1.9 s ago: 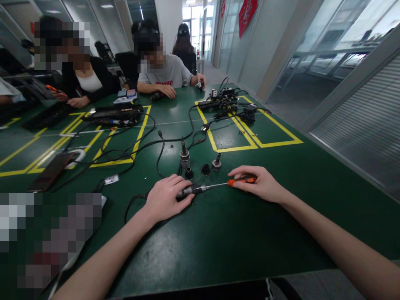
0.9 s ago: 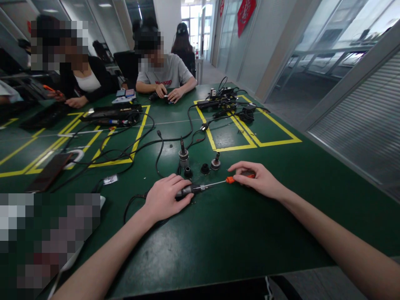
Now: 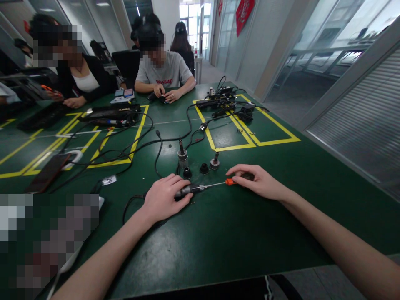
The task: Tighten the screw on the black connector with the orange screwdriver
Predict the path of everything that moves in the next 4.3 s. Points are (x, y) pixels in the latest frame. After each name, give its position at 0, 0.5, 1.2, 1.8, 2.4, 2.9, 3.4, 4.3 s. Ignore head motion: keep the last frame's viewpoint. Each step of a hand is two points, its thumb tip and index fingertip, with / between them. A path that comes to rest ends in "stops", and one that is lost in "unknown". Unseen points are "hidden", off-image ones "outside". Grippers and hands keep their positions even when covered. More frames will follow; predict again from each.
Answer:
right hand: (230, 178)/(225, 179) (231, 178)/(225, 178) (228, 185)/(224, 181) (230, 183)/(226, 180) (231, 181)/(226, 179) (228, 184)/(223, 181) (227, 186)/(225, 185) (230, 181)/(226, 177)

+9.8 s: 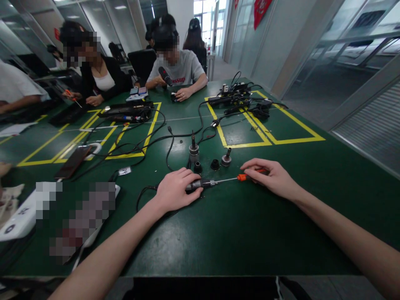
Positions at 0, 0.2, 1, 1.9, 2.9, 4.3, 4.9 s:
right hand: (241, 171)/(238, 172) (242, 173)/(239, 174) (239, 176)/(237, 175) (240, 179)/(236, 175) (240, 181)/(239, 180) (236, 181)/(234, 186) (238, 181)/(230, 180)

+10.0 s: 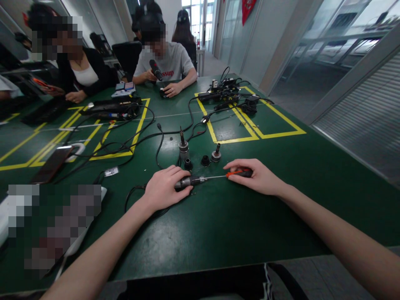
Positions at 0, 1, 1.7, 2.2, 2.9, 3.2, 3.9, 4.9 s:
right hand: (227, 176)/(222, 172) (229, 172)/(225, 167) (231, 166)/(228, 172) (231, 165)/(227, 170) (230, 171)/(227, 170) (230, 170)/(226, 169) (231, 168)/(228, 168) (230, 166)/(228, 172)

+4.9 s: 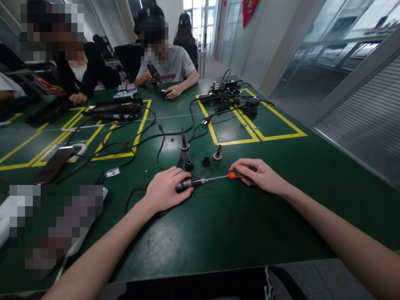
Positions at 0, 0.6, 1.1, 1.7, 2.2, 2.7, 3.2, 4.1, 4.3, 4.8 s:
right hand: (231, 168)/(229, 174) (231, 169)/(229, 172) (231, 169)/(228, 172) (230, 172)/(227, 170) (229, 176)/(228, 174) (230, 179)/(228, 180) (228, 183)/(226, 182) (224, 183)/(219, 180) (223, 180)/(223, 184) (227, 181)/(217, 181)

